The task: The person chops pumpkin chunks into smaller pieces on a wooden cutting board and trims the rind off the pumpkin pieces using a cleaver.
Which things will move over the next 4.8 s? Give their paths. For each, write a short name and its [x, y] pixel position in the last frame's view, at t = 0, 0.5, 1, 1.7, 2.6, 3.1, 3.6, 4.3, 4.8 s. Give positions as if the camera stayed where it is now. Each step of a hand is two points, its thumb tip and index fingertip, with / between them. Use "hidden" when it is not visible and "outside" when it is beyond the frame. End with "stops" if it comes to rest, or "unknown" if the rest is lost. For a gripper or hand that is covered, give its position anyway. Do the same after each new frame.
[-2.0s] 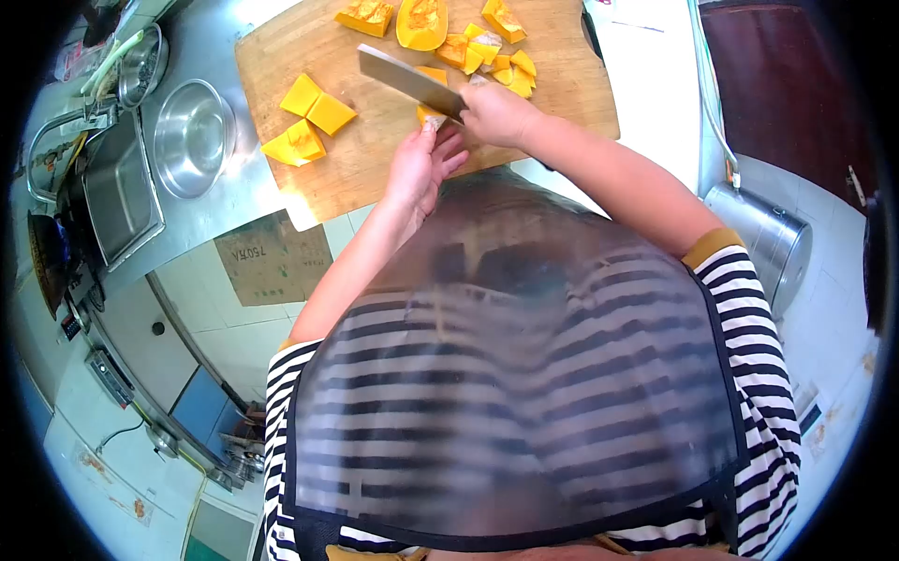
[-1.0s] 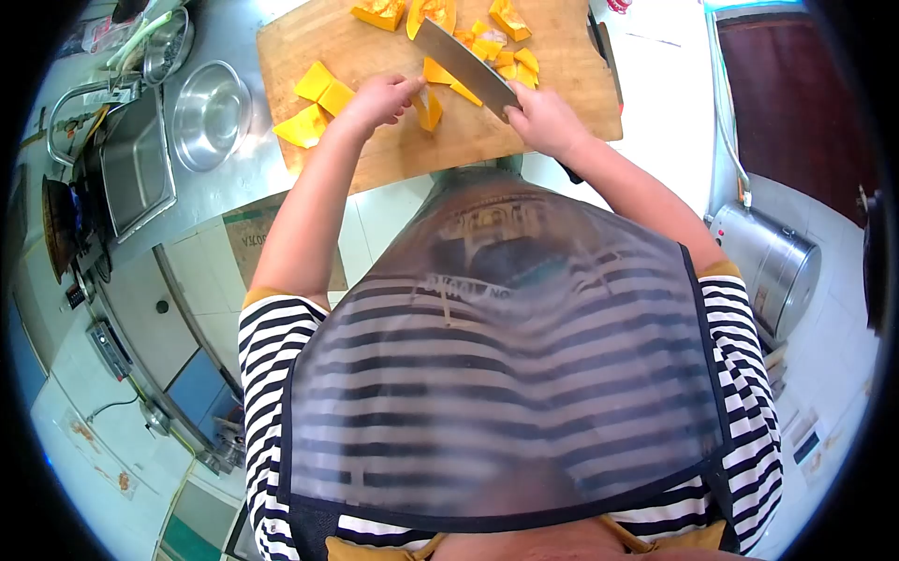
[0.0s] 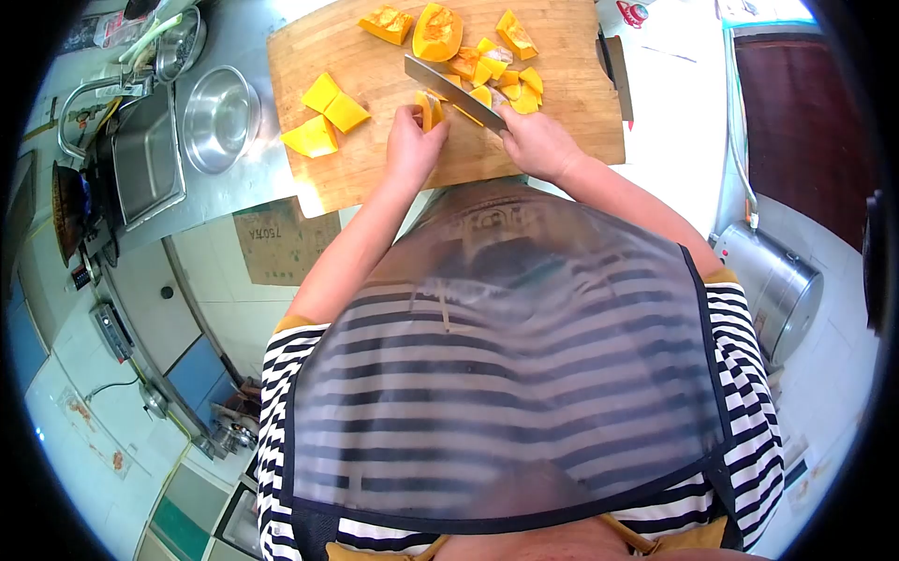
steel cleaver: [455, 93] [422, 108] [415, 126] [419, 131] [433, 78] [455, 104] [458, 105] [454, 119] [439, 116]
small pumpkin wedge: [430, 111] [443, 124] hidden hidden [440, 133] [433, 124] stops
left hand: [445, 122]/[419, 113] [446, 130]/[424, 126] [460, 142]/[441, 139] [459, 141]/[443, 135] [430, 143]/[423, 137] [409, 124]/[409, 109] [425, 126]/[410, 121] stops
right hand: [505, 133]/[498, 114] [493, 140]/[473, 121] [490, 154]/[478, 138] [498, 161]/[476, 138] [475, 116]/[481, 109] [501, 140]/[504, 133] [508, 145]/[505, 135] [514, 143]/[509, 138] [503, 137]/[499, 134]

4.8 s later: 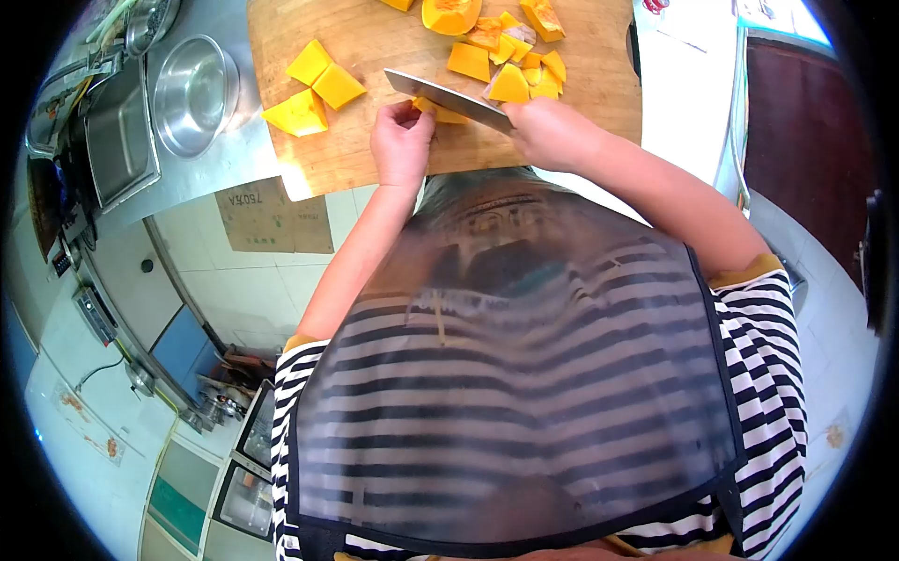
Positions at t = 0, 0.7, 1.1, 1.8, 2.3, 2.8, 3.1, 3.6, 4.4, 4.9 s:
steel cleaver: [449, 100] [479, 75] [506, 111] [524, 125] [543, 120] [508, 106] [519, 59] [481, 74] [417, 64] [473, 47]
small pumpkin wedge: [440, 111] [384, 112] [370, 112] [345, 112] stops
large pumpkin chunk with rind: [451, 11] [451, 11] [451, 11] [451, 11] [451, 1] [413, 19] [423, 68] [447, 85] [433, 83] [423, 107]
left hand: [429, 109]/[414, 107] [383, 115]/[370, 100] [442, 101]/[450, 83] [491, 80]/[495, 78] [429, 13]/[423, 25] [404, 38]/[405, 38] [410, 88]/[405, 82] [450, 91]/[439, 88] [441, 91]/[433, 91] [418, 106]/[418, 101]
right hand: [522, 131]/[516, 126] [542, 117]/[536, 110] [577, 122]/[574, 118] [608, 139]/[597, 127] [595, 161]/[594, 154] [556, 143]/[562, 131] [560, 103]/[562, 81] [539, 123]/[534, 96] [491, 100]/[485, 86] [516, 92]/[520, 72]

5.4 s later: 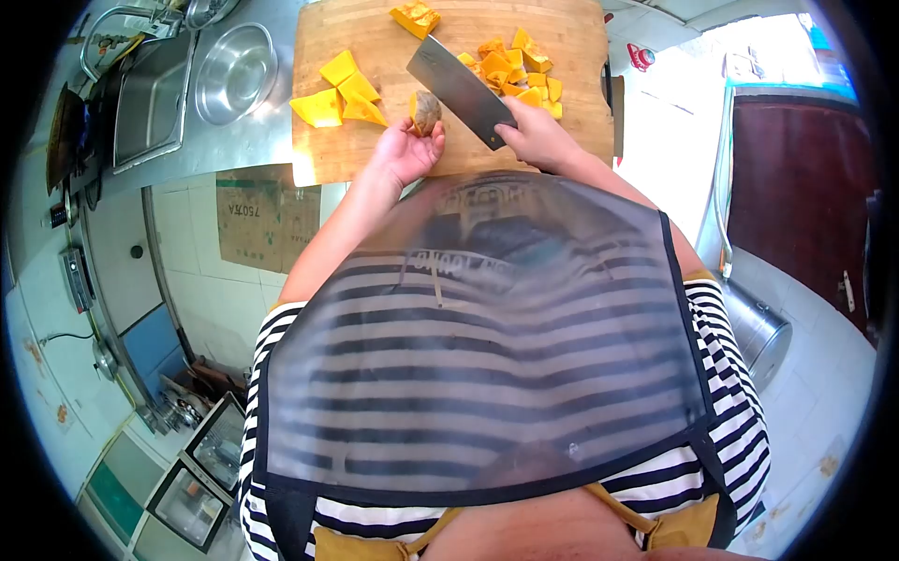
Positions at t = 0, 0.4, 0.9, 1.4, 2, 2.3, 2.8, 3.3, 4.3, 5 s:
steel cleaver: [461, 91] [457, 90] [461, 93] [461, 94] [472, 88] [470, 94] [452, 91] [421, 110] [397, 109] [453, 92]
large pumpkin chunk with rind: [426, 112] [433, 111] [433, 108] [435, 108] [443, 103] [437, 108] [430, 118] [432, 113] hidden [435, 111]
left hand: [412, 117]/[435, 116] [421, 116]/[437, 126] [431, 110]/[415, 105] [429, 110]/[418, 104] [449, 103]/[428, 94] [439, 109]/[424, 97] [424, 116]/[414, 112] [428, 118]/[426, 112] stops
right hand: [498, 125]/[500, 112] [492, 124]/[496, 112] [498, 125]/[498, 110] [497, 127]/[497, 110] [506, 126]/[509, 113] [507, 131]/[509, 116] [501, 126]/[498, 108] [499, 139]/[489, 126] [460, 127]/[456, 115] [510, 105]/[501, 98]

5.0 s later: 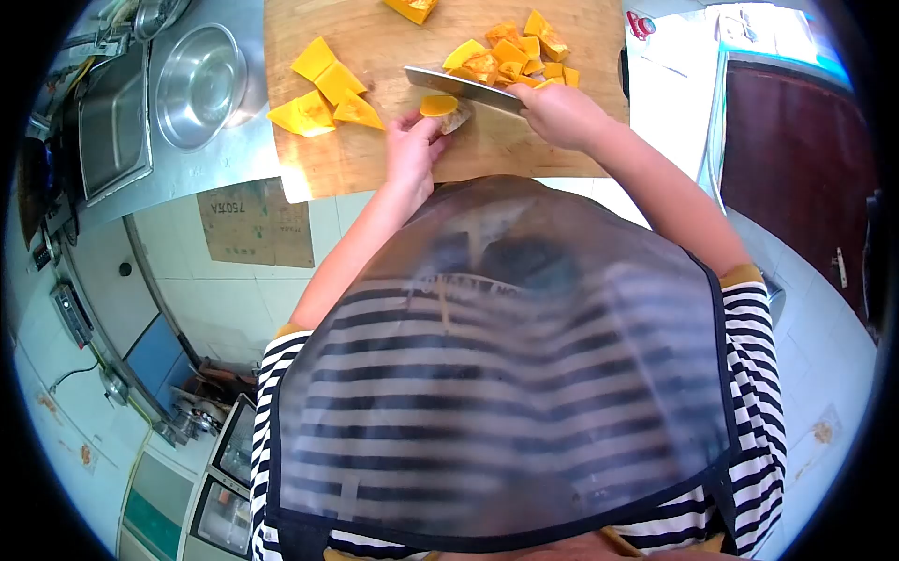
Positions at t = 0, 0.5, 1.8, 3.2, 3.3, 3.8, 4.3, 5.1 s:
steel cleaver: [464, 90] [451, 104] [460, 77] [459, 105] [456, 103] [445, 75] [471, 96] [476, 94]
left hand: [439, 116]/[430, 109] [435, 116]/[434, 112] [438, 126]/[431, 108] [459, 118]/[447, 116] [458, 118]/[448, 117] [453, 124]/[444, 116] [421, 129]/[430, 112] [424, 99]/[421, 92]
right hand: [530, 107]/[518, 97] [528, 138]/[509, 118] [510, 119]/[511, 108] [532, 142]/[525, 129] [530, 144]/[522, 132] [497, 118]/[498, 106] [521, 137]/[522, 124] [517, 136]/[517, 124]

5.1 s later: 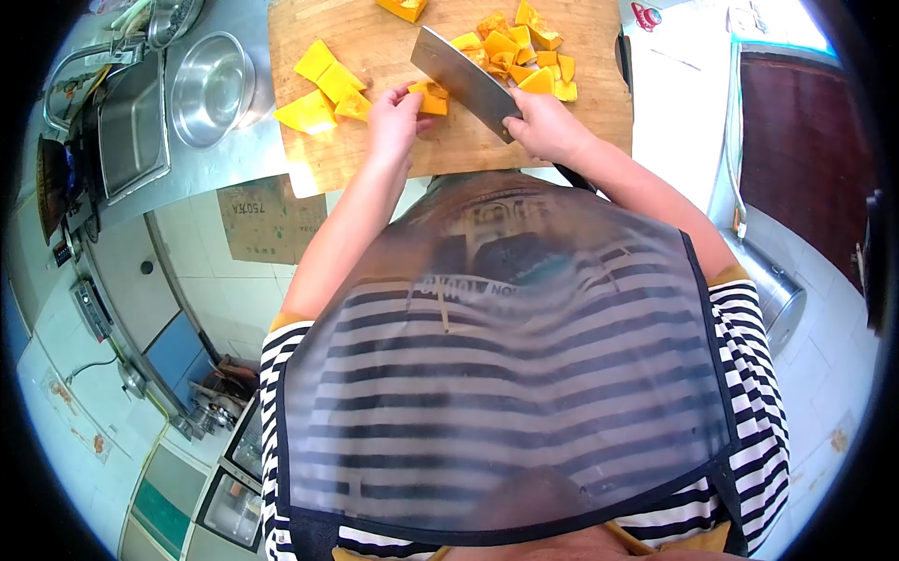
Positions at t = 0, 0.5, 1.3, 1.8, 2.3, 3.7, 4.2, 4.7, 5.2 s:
steel cleaver: [465, 83] [442, 95] [446, 83] [444, 93] [434, 86] [475, 114] [497, 132] [493, 140] [507, 73]
large pumpkin chunk with rind: [428, 98] [417, 119] [421, 102] [422, 105] [420, 103] [366, 95] [357, 94] stops
angular pumpkin chunk with pulp: [469, 46] [469, 46] [469, 46] [469, 46] [469, 46] [469, 46] [469, 46] [468, 58] [396, 71]
left hand: [418, 92]/[416, 86] [407, 112]/[401, 104] [412, 94]/[410, 102] [411, 95]/[412, 103] [411, 93]/[416, 102] [371, 94]/[360, 74] [494, 98]/[501, 96] [458, 67]/[462, 38] [387, 69]/[396, 67]
right hand: [508, 122]/[509, 110] [487, 127]/[483, 115] [498, 121]/[493, 109] [497, 127]/[501, 118] [486, 120]/[488, 115] [552, 124]/[537, 115] [570, 137]/[557, 128] [560, 156]/[551, 146] [546, 115]/[548, 106]

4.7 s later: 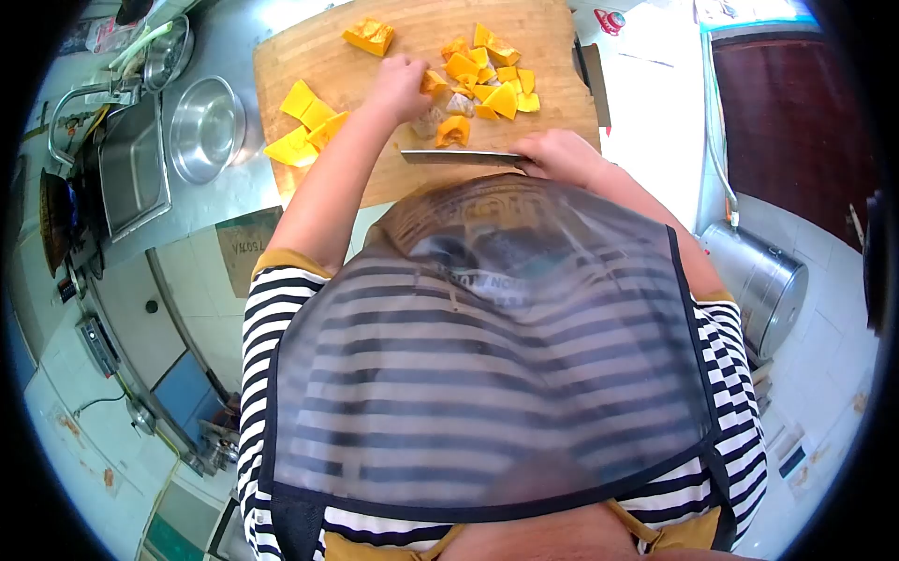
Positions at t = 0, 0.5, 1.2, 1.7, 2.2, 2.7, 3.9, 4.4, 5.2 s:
steel cleaver: [461, 157] [469, 94] [436, 97] [441, 93] [440, 101] [441, 112] [420, 95] [399, 95] [395, 87]
angular pumpkin chunk with pulp: [433, 84] [368, 103] [410, 115] [416, 109] [435, 113] [433, 112] [425, 113] [429, 116] [427, 122]
left hand: [425, 94]/[427, 67] [360, 102]/[368, 100] [396, 121]/[381, 110] [416, 121]/[421, 112] [431, 124]/[431, 116] [431, 125]/[430, 117] [431, 130]/[424, 119] [431, 128]/[423, 119] [425, 133]/[418, 123]
right hand: [525, 164]/[516, 156] [508, 128]/[511, 119] [476, 126]/[480, 119] [478, 127]/[486, 122] [493, 141]/[493, 130] [494, 161]/[494, 146] [481, 120]/[482, 109] [464, 106]/[463, 100] [446, 128]/[443, 116]

